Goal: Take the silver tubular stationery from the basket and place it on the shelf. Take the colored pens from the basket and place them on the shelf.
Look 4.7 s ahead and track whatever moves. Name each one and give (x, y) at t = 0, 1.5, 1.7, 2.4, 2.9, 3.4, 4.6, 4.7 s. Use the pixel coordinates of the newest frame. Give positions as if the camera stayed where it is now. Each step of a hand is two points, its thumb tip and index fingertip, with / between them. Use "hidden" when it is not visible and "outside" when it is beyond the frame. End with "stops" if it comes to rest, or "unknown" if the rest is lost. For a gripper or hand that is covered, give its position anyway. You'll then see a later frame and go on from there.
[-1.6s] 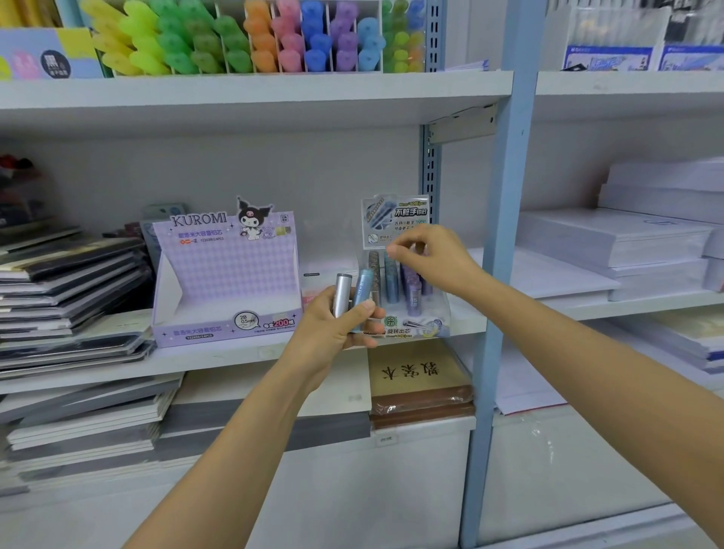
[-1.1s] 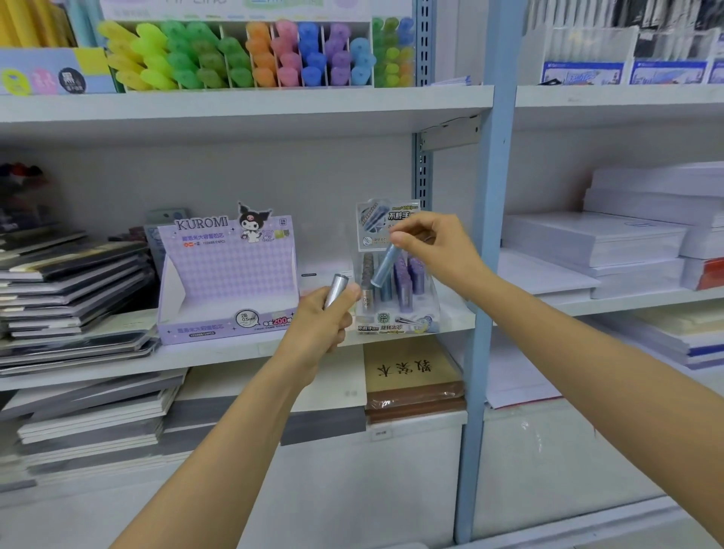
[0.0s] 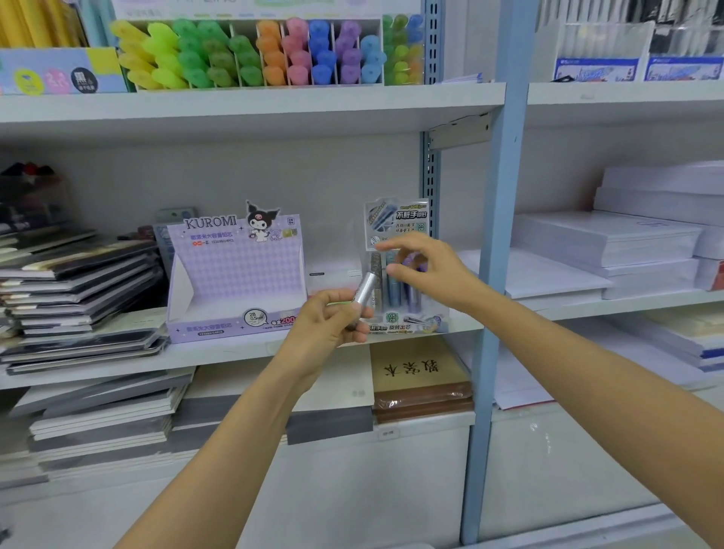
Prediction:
silver tube of pencil leads: (363, 292) (433, 281) (428, 280) hidden hidden hidden hidden hidden
pencil lead display box: (405, 285) (405, 285) (405, 285) (406, 275) (392, 267) stops
left hand: (359, 304)/(358, 294) (404, 357)/(413, 308) (403, 355)/(413, 307) (403, 345)/(413, 307) (346, 304)/(342, 268) (325, 447)/(330, 419) outside outside
right hand: (385, 268)/(376, 249) (433, 267)/(433, 260) (424, 272)/(423, 262) (430, 313)/(431, 286) (408, 306)/(418, 294) (344, 429)/(343, 427) outside outside

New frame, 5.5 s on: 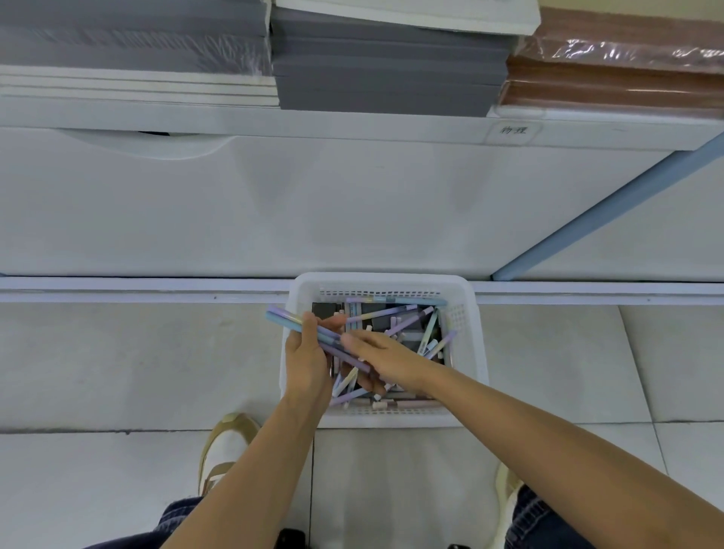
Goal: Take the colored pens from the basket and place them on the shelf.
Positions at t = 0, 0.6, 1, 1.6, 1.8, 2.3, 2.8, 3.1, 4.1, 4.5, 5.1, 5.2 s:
purple pen: hidden hidden hidden hidden hidden (370, 235) (318, 54) hidden hidden hidden hidden hidden
mint green pen: hidden hidden (356, 369) (338, 322) (343, 323) (324, 355) (259, 273) hidden hidden hidden hidden hidden
light blue pen: (308, 331) (308, 346) (280, 333) (295, 324) (286, 306) (253, 269) (43, 30) hidden hidden hidden hidden hidden
left hand: (307, 314)/(331, 319) (321, 320)/(335, 318) (295, 321)/(308, 327) (324, 320)/(325, 328) (309, 302)/(320, 316) (281, 259)/(298, 281) outside/(205, 29) unknown
right hand: (341, 336)/(335, 352) (341, 333)/(333, 348) (364, 335)/(358, 330) (359, 328)/(348, 318) (354, 333)/(342, 314) (417, 186)/(398, 187) (424, 143)/(394, 106) unknown

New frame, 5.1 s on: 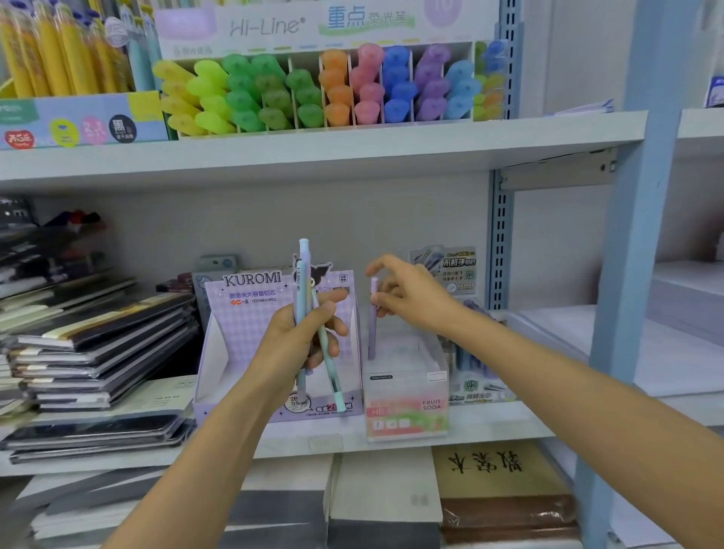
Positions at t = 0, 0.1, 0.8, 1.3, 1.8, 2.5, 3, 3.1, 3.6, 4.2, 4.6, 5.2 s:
mint green pen: (329, 364) (328, 365) (343, 327) (397, 264) (389, 302) (382, 326) stops
blue and lilac gradient pen: (305, 289) (306, 288) (290, 253) (309, 280) (325, 305) (335, 302) (375, 301) (398, 273) (398, 313) (390, 322) (391, 328) (391, 328)
purple and yellow gradient pen: hidden hidden (300, 265) (319, 293) (322, 310) (324, 312) (351, 312) (334, 308) (338, 302) (345, 313) (359, 311) (356, 292)
light blue pen: (301, 317) (300, 318) (297, 297) (311, 311) (306, 326) (307, 331) (329, 328) (317, 328) (315, 335) (318, 348) (326, 344) (286, 330)
left hand: (330, 302)/(345, 295) (329, 307)/(345, 298) (329, 265)/(340, 260) (345, 278)/(355, 303) (334, 303)/(349, 310) (336, 303)/(359, 308) (364, 305)/(384, 314) (347, 298)/(369, 303) (342, 304)/(358, 318) (342, 315)/(364, 322) (355, 313)/(378, 327) (335, 283)/(336, 289)
right hand: (375, 294)/(372, 281) (373, 289)/(370, 275) (351, 346)/(359, 313) (417, 255)/(404, 247) (393, 285)/(390, 284) (385, 290)/(385, 287) (387, 259)/(374, 262) (420, 238)/(407, 240) (401, 287)/(399, 284) (388, 291)/(392, 282) (395, 265)/(386, 256) (403, 319)/(394, 311)

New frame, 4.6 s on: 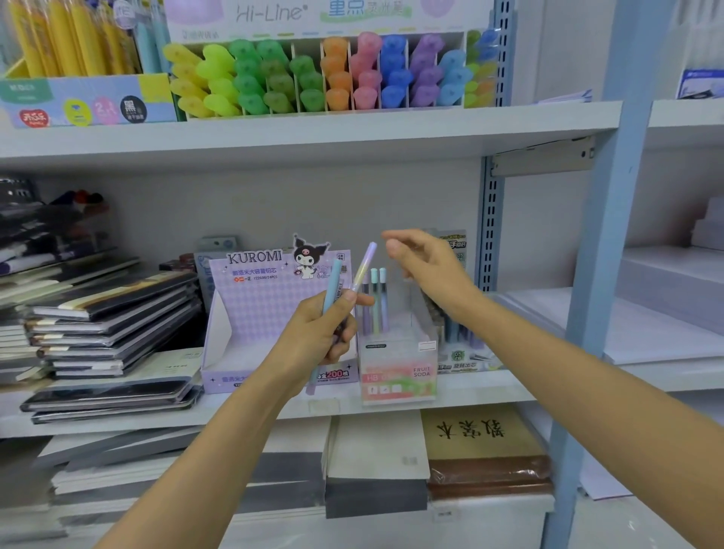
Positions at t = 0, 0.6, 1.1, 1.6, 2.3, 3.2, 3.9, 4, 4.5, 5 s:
purple and yellow gradient pen: (356, 285) (354, 267) (387, 286) (402, 279) (397, 293) (394, 300) stops
lilac pen: hidden hidden hidden (341, 301) (349, 308) (380, 256) (404, 309) (395, 300) (410, 287) (407, 298)
light blue pen: (326, 315) (290, 299) (342, 281) (328, 280) (339, 294) (304, 275) (331, 264) (339, 258) (349, 269) (359, 275)
left hand: (353, 286)/(373, 300) (335, 257)/(336, 263) (384, 267)/(391, 274) (345, 267)/(364, 278) (354, 293)/(371, 299) (344, 270)/(352, 279) (387, 280)/(393, 281) (387, 271)/(390, 275) (351, 281)/(371, 285) (357, 292)/(354, 303)
right hand: (389, 243)/(381, 235) (396, 291)/(388, 284) (384, 247)/(373, 249) (409, 248)/(405, 249) (394, 268)/(397, 257) (425, 227)/(413, 229) (369, 256)/(355, 251) (374, 247)/(362, 248) (412, 252)/(404, 259) (405, 267)/(409, 266)

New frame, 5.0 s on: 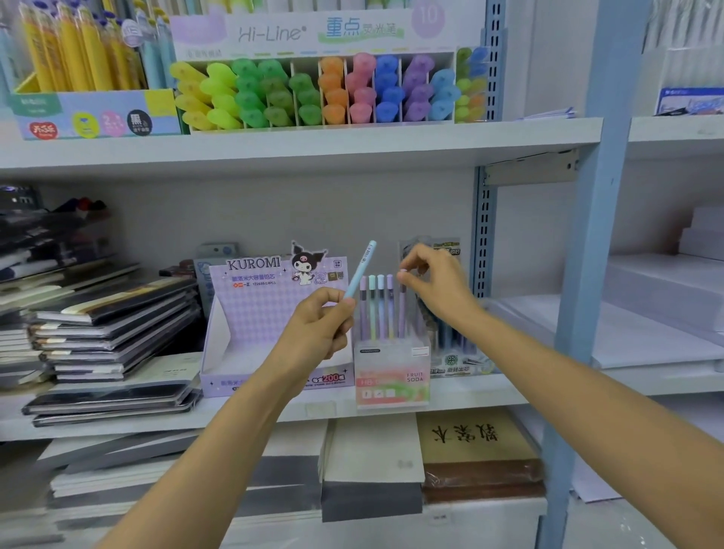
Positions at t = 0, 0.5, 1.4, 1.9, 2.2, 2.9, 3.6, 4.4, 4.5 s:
clear pen box with pink label: (391, 362) (391, 362) (391, 362) (391, 362) (391, 362) (387, 353) (388, 332) hidden hidden
light blue pen: (355, 281) (358, 295) (375, 267) (371, 308) (366, 307) (362, 306) (362, 306) hidden hidden
left hand: (353, 298)/(350, 308) (355, 304)/(355, 306) (357, 303)/(357, 293) (363, 366)/(364, 324) (364, 364)/(355, 315) (365, 368)/(350, 314) outside outside outside
right hand: (400, 273)/(404, 273) (384, 268)/(375, 265) (383, 238)/(374, 239) (375, 285)/(377, 291) (367, 285)/(368, 277) (380, 361)/(375, 343) outside outside outside

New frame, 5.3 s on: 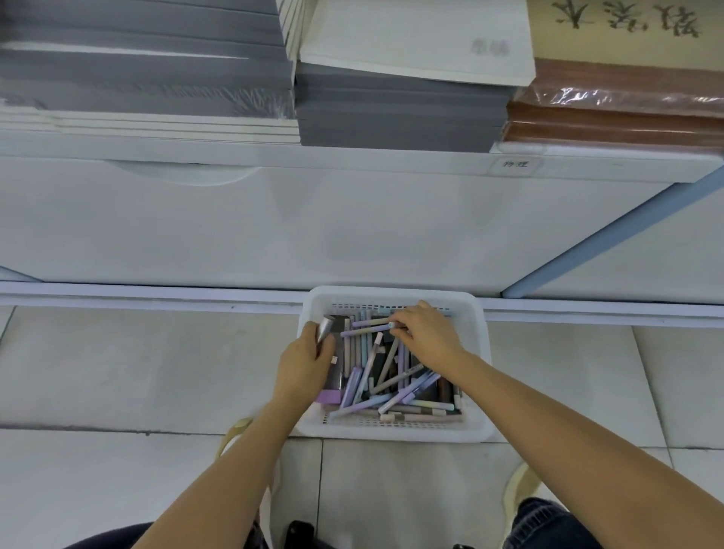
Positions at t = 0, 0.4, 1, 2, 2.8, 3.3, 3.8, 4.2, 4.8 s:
silver tube of pencil leads: (324, 332) (297, 335) (295, 335) (296, 336) (323, 322) hidden hidden hidden hidden
bunch of blue, pink and grey pens: (358, 344) (358, 344) (350, 340) (348, 335) (349, 321) (325, 300) (302, 263) (151, 70) hidden
green and yellow gradient pen: hidden hidden hidden hidden (374, 343) (392, 312) (408, 318) (381, 137) hidden
left hand: (329, 335)/(324, 346) (307, 332)/(302, 350) (304, 330)/(299, 348) (305, 330)/(302, 349) (367, 336)/(362, 327) (345, 314)/(329, 308) (343, 276)/(328, 287) (250, 114)/(242, 131) unknown
right hand: (392, 324)/(388, 320) (359, 317)/(368, 320) (337, 348)/(352, 317) (336, 340)/(351, 327) (330, 288)/(330, 300) (376, 272)/(370, 286) (350, 294)/(339, 305) (503, 139)/(470, 118) unknown

